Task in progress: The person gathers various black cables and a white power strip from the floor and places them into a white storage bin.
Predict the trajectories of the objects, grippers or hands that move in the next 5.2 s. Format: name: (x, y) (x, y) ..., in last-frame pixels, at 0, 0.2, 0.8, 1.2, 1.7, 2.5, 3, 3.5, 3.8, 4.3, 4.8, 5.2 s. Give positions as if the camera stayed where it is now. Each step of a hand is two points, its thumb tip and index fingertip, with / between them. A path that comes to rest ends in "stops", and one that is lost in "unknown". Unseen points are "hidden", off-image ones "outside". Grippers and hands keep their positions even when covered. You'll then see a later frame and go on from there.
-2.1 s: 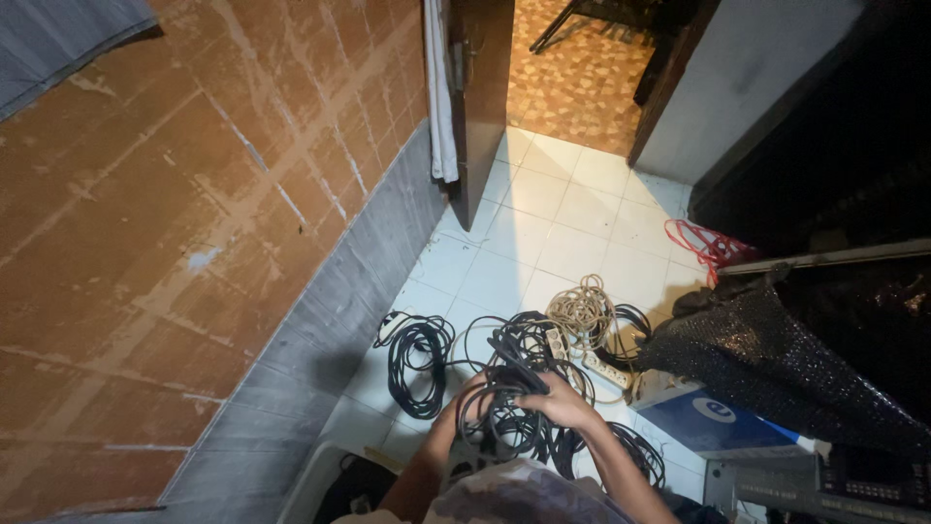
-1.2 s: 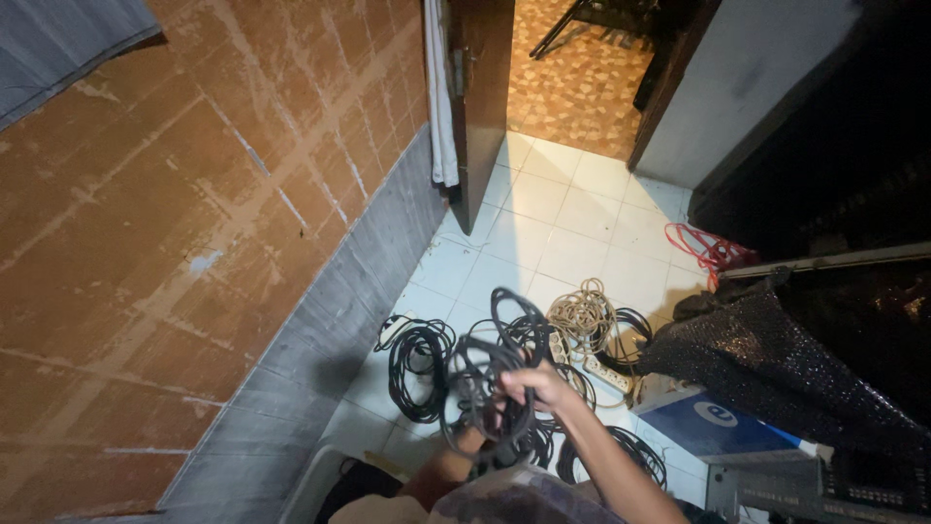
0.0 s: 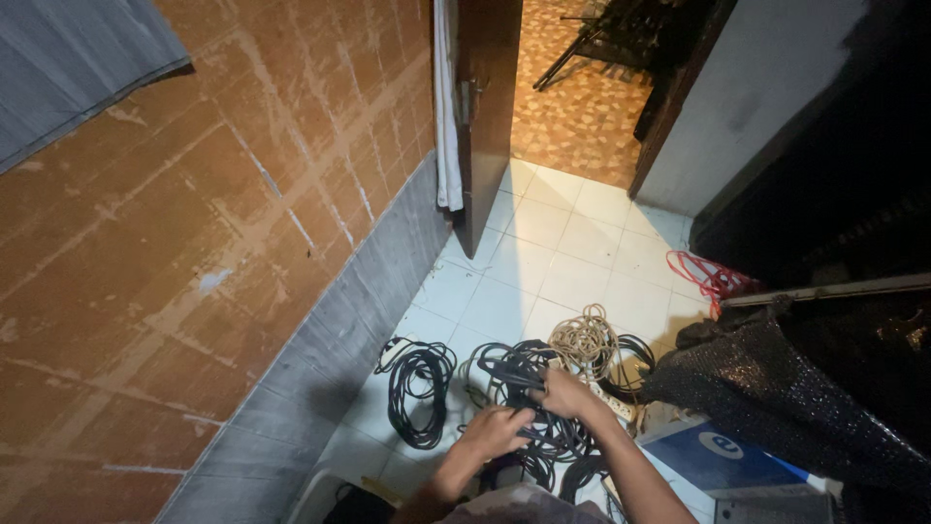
coiled black extension cord with white plug and power strip: (521, 387) (519, 390) (525, 401) (530, 406) (530, 417) (532, 436) (527, 378) (540, 373) (542, 392) (535, 396) (538, 412) (546, 413)
left hand: (527, 443)/(528, 426) (523, 437)/(526, 418) (515, 396)/(512, 377) (513, 406)/(520, 384) (505, 391)/(510, 375) (527, 414)/(536, 411) (526, 437)/(524, 434) (553, 435)/(540, 423) (551, 437)/(540, 411) (548, 393)/(529, 365) (514, 392)/(515, 381) (505, 421)/(507, 415)
right hand: (534, 395)/(539, 393) (530, 400)/(538, 400) (532, 403)/(537, 408) (522, 426)/(518, 405) (548, 421)/(543, 419) (572, 426)/(554, 429) (550, 390)/(543, 375) (553, 386)/(546, 371) (548, 405)/(550, 408) (545, 417)/(533, 383) (579, 394)/(563, 405) (593, 390)/(587, 404)

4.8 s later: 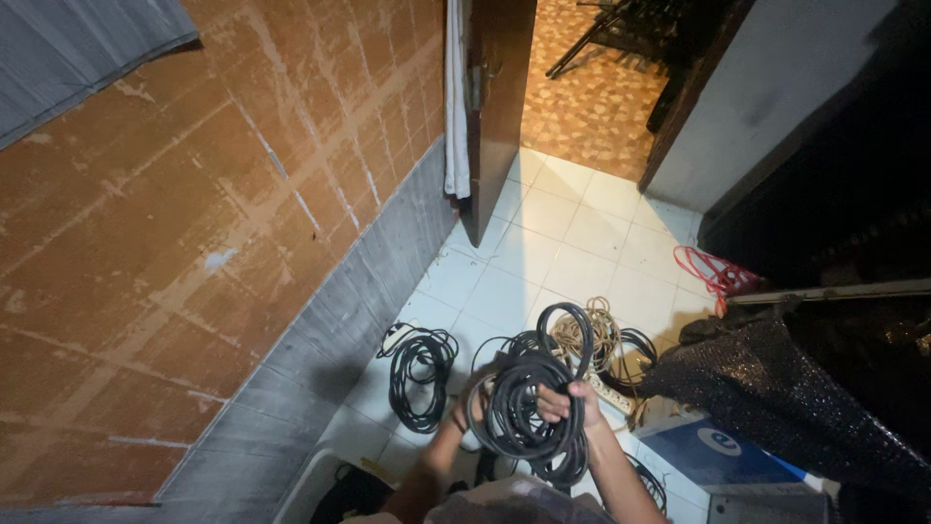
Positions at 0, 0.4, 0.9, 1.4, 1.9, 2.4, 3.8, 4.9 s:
coiled black extension cord with white plug and power strip: (532, 405) (541, 405) (545, 402) (529, 413) (537, 410) (557, 396) (541, 357) (550, 386)
left hand: (509, 383)/(511, 373) (498, 411)/(501, 405) (480, 434)/(478, 436) (518, 399)/(517, 387) (509, 401)/(499, 386) (477, 410)/(476, 407) (514, 393)/(514, 375) (537, 403)/(552, 387)
right hand: (575, 388)/(557, 399) (589, 385)/(582, 398) (575, 393)/(546, 395) (575, 392)/(565, 406) (583, 389)/(556, 404) (611, 384)/(570, 382) (577, 363)/(552, 352) (557, 387)/(553, 389)

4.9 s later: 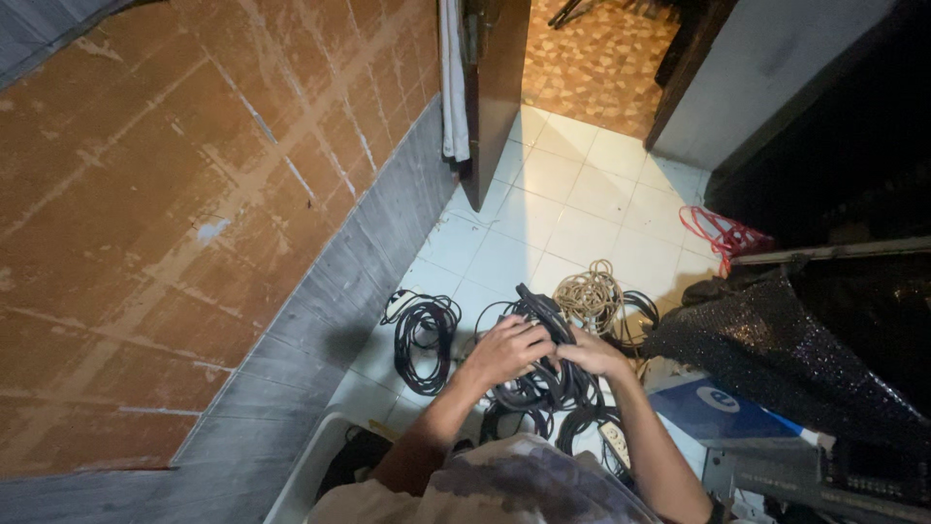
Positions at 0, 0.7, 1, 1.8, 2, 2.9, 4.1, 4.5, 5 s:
coiled black extension cord with white plug and power strip: (547, 349) (518, 374) (522, 375) (517, 369) (504, 374) (528, 333) (528, 370) (520, 349) (549, 312)
left hand: (535, 367)/(549, 351) (509, 326)/(522, 305) (522, 315)/(531, 303) (514, 322)/(514, 310) (506, 335)/(512, 324) (520, 384)/(514, 378) (516, 305)/(502, 283) (517, 351)/(515, 333) (517, 369)/(513, 366)
right hand: (555, 350)/(551, 352) (545, 370)/(530, 359) (541, 371)/(528, 356) (511, 373)/(511, 365) (530, 374)/(521, 367) (537, 339)/(546, 321) (562, 356)/(537, 357) (569, 338)/(559, 358) (553, 311)/(555, 304)

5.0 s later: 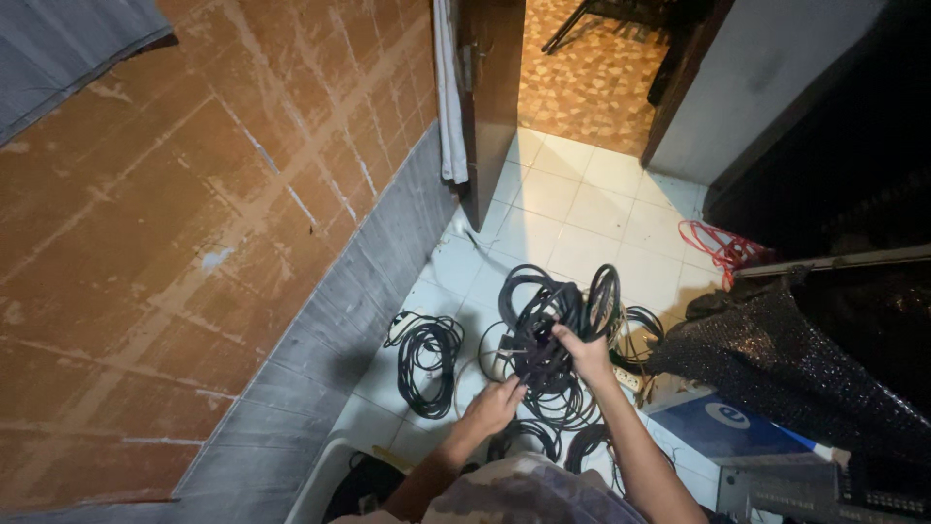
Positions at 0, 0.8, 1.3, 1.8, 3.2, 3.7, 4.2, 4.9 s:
coiled black extension cord with white plug and power strip: (553, 329) (548, 370) (528, 388) (531, 394) (563, 320) (565, 324) (547, 368) (526, 432)
left hand: (522, 387)/(518, 384) (552, 392)/(542, 372) (548, 312)/(535, 311) (550, 329)/(541, 317) (540, 386)/(542, 375) (535, 406)/(525, 385) (525, 409)/(535, 394) (515, 368)/(523, 345)
right hand: (557, 328)/(559, 321) (552, 363)/(543, 352) (558, 376)/(531, 364) (532, 381)/(523, 372) (573, 312)/(581, 304) (571, 315)/(574, 309) (553, 379)/(566, 368) (552, 427)/(543, 427)

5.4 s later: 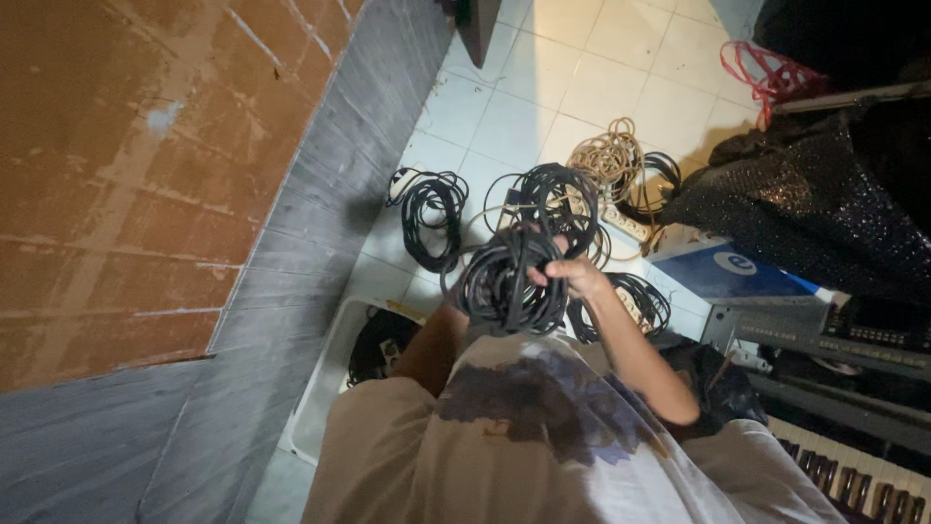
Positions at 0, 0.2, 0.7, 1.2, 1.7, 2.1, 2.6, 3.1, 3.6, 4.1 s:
coiled black extension cord with white plug and power strip: (515, 274) (511, 274) (515, 267) (518, 267) (556, 209) (561, 213) (541, 251) (531, 266) (512, 276) (527, 214)
left hand: (525, 273)/(529, 263) (520, 271)/(522, 261) (516, 261)/(514, 251) (521, 280)/(516, 270) (520, 267)/(515, 260) (533, 276)/(533, 268) (578, 271)/(574, 236) (561, 222)/(567, 191) (494, 251)/(518, 248) (483, 229)/(523, 242)
right hand: (551, 271)/(520, 251) (543, 267)/(529, 259) (545, 264)/(537, 217) (547, 256)/(538, 232) (572, 210)/(582, 183) (566, 232)/(577, 208) (567, 239)/(553, 222) (562, 249)/(548, 233) (548, 251)/(523, 257) (563, 206)/(555, 198)

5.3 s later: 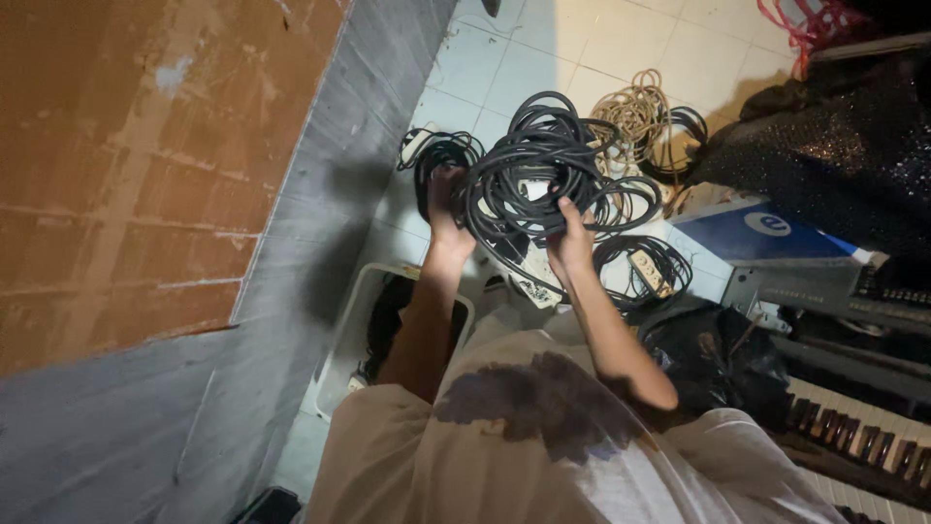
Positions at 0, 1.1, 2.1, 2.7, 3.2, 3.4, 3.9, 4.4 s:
coiled black extension cord with white plug and power strip: (535, 183) (492, 258) (324, 415) (318, 453) (363, 409) (376, 392) (388, 357) (387, 360)
left hand: (444, 177)/(454, 181) (408, 287)/(425, 257) (316, 459)/(325, 418) (321, 511)/(324, 470) (364, 453)/(372, 428) (373, 436)/(382, 410) (380, 388)/(389, 379) (405, 380)/(389, 383)
right hand: (564, 201)/(565, 187) (524, 285)/(515, 262) (346, 436)/(336, 417) (345, 453)/(346, 442) (393, 434)/(386, 415) (392, 401)/(396, 397) (397, 361)/(399, 354) (432, 380)/(435, 374)

